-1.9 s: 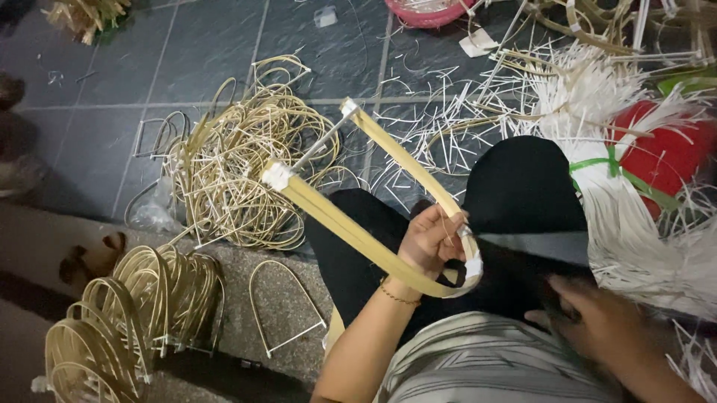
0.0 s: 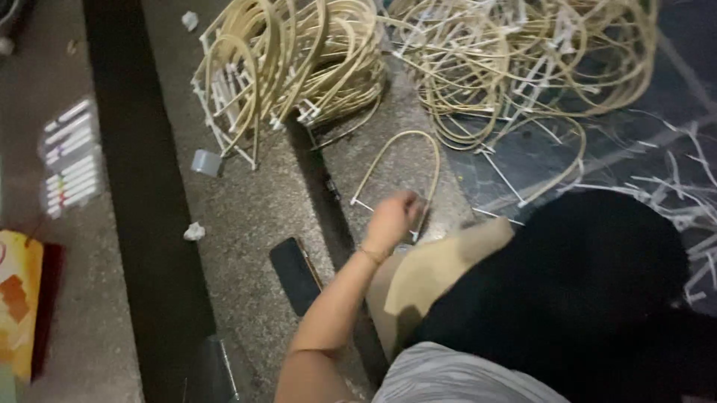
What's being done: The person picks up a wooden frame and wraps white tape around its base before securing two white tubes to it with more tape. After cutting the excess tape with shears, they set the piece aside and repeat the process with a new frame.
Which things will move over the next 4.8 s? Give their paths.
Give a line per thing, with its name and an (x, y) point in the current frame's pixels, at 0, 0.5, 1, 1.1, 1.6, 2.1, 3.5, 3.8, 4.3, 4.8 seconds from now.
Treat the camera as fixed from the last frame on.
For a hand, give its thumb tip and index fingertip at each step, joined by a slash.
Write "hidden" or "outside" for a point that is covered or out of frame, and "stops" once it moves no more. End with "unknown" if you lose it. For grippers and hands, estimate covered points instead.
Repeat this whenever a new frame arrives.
pair of bamboo arch frames with white crossbars: (230, 95) (258, 99) (320, 127) (450, 181) (667, 331) (667, 321) (706, 313) outside stops
left hand: (419, 207)/(417, 198) (290, 118)/(270, 101) (396, 157)/(399, 156) (542, 250)/(530, 237) (627, 306)/(630, 246) (491, 240)/(496, 230) (562, 282)/(574, 256) (568, 281)/(586, 258) (569, 282)/(586, 259) (571, 286)/(591, 266)

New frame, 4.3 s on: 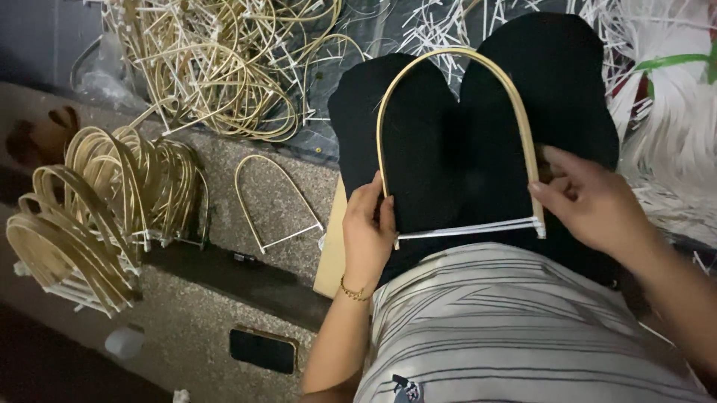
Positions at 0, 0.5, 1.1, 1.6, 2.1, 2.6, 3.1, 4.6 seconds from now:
pair of bamboo arch frames with white crossbars: (459, 146) (463, 147) (464, 150) (456, 160) (472, 107) (457, 147) (471, 134) (448, 139)
left hand: (388, 199)/(382, 174) (390, 201)/(386, 176) (394, 206)/(387, 181) (393, 213)/(391, 190) (387, 164)/(382, 142) (391, 164)/(389, 145) (419, 139)/(422, 109) (426, 152)/(435, 107)
right hand: (533, 189)/(537, 160) (536, 185)/(539, 174) (544, 204)/(549, 183) (539, 217)/(536, 195) (550, 157)/(554, 135) (525, 160)/(529, 138) (520, 151)/(524, 127) (482, 136)/(474, 120)

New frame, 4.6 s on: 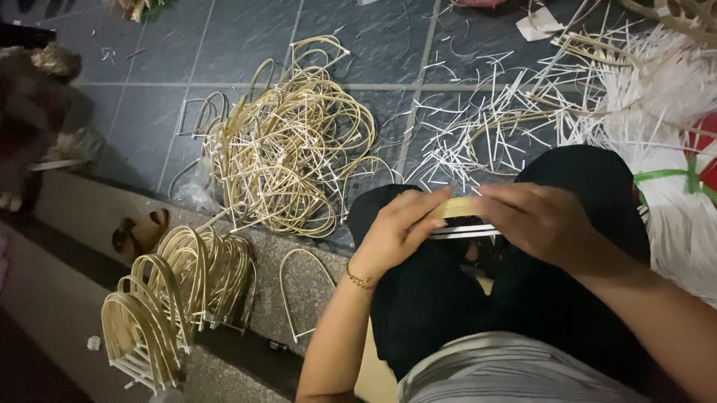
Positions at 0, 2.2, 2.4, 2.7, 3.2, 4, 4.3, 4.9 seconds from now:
pair of bamboo arch frames with white crossbars: (459, 215) hidden (380, 219) (452, 216) (484, 219) (473, 226) (469, 235) (498, 236)
white binding strip: hidden hidden hidden (716, 240) (593, 185) (561, 300) (559, 253) (479, 231)
right hand: (489, 214)/(480, 202) outside outside (706, 245)/(698, 234) (566, 195)/(559, 188) (486, 260)/(480, 255) (483, 238)/(478, 228) (479, 219)/(479, 229)

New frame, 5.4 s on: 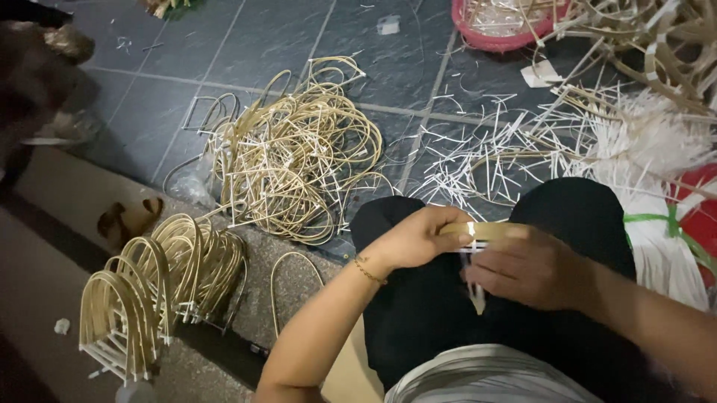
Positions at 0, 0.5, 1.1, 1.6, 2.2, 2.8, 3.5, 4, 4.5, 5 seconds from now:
pair of bamboo arch frames with white crossbars: (479, 233) (493, 242) (492, 243) (477, 251) (499, 256) (479, 252) (496, 248) (481, 249) (499, 250) (470, 246)
white binding strip: (470, 263) (551, 210) (487, 206) (536, 265) (523, 177) (526, 274) (468, 183) (516, 257) (507, 230) (502, 298)
left hand: (468, 241)/(479, 232) (473, 259)/(472, 238) (472, 257)/(480, 239) (475, 267)/(476, 248) (480, 270)/(490, 243) (482, 269)/(478, 254) (475, 262)/(482, 242) stops
right hand: (478, 285)/(470, 277) (469, 201)/(486, 214) (530, 202)/(533, 199) (485, 242)/(487, 236) (533, 164)/(544, 171) (485, 245)/(486, 241) (525, 202)/(531, 206) (492, 250)/(493, 242) (509, 211)/(515, 220) (487, 286)/(479, 277)

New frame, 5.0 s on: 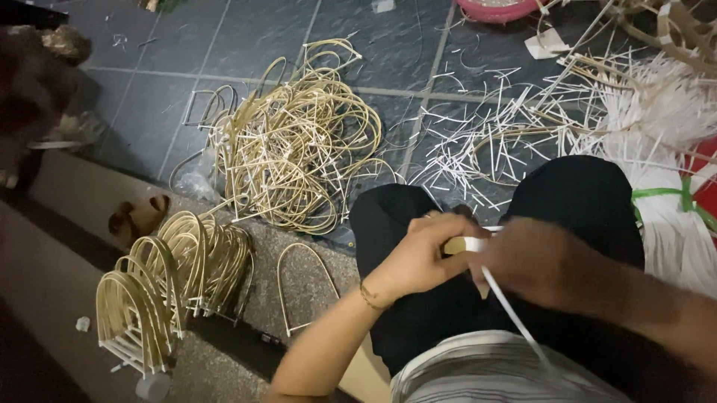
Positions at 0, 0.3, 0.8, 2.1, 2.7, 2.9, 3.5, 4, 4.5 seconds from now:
pair of bamboo arch frames with white crossbars: (468, 244) (480, 245) (456, 238) (483, 245) (465, 244) (489, 249) (466, 246) stops
white binding strip: (502, 297) (390, 158) (460, 248) (494, 192) (491, 291) (504, 184) (493, 230) (480, 220) (474, 215)
left hand: (477, 262)/(480, 243) (456, 261)/(440, 232) (455, 248)/(457, 231) (469, 258)/(477, 234) (468, 260)/(477, 243) (481, 271)/(479, 246) (479, 257)/(454, 229) stops
right hand: (486, 285)/(477, 276) (427, 211)/(438, 217) (474, 264)/(461, 256) (486, 225)/(487, 237) (484, 262)/(478, 257) (504, 184)/(498, 180) (474, 233)/(464, 222) (464, 238)/(465, 230) (459, 233)/(457, 225)

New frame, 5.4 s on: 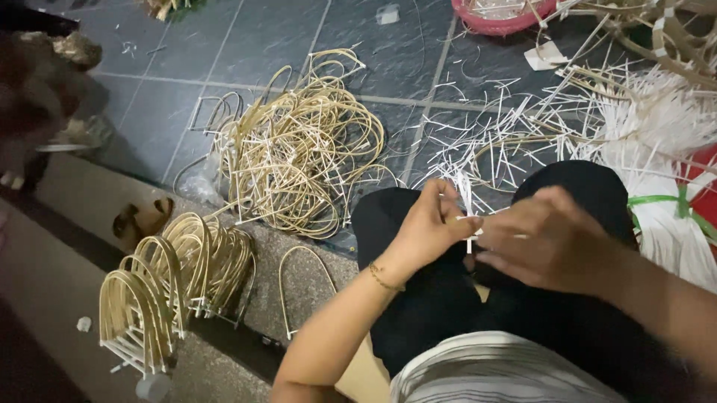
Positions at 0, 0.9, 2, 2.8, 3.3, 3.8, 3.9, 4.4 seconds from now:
pair of bamboo arch frames with white crossbars: (476, 227) (478, 232) (475, 233) (523, 241) (497, 214) (539, 228) (544, 228) (467, 191)
white binding strip: (470, 229) (501, 250) (552, 214) (435, 156) (463, 203) (464, 231) (461, 231) hidden
left hand: (477, 223)/(454, 200) (481, 226)/(477, 200) (455, 246)/(462, 218) (432, 222)/(439, 212) (444, 226)/(452, 221) (450, 227)/(459, 220) (452, 228)/(461, 221) (457, 237)/(459, 227)
right hand: (491, 257)/(486, 246) (493, 246)/(484, 239) (528, 241)/(514, 252) (445, 229)/(423, 206) (507, 203)/(502, 201) (476, 252)/(475, 239) (474, 253)/(471, 241) (487, 234)/(472, 215)

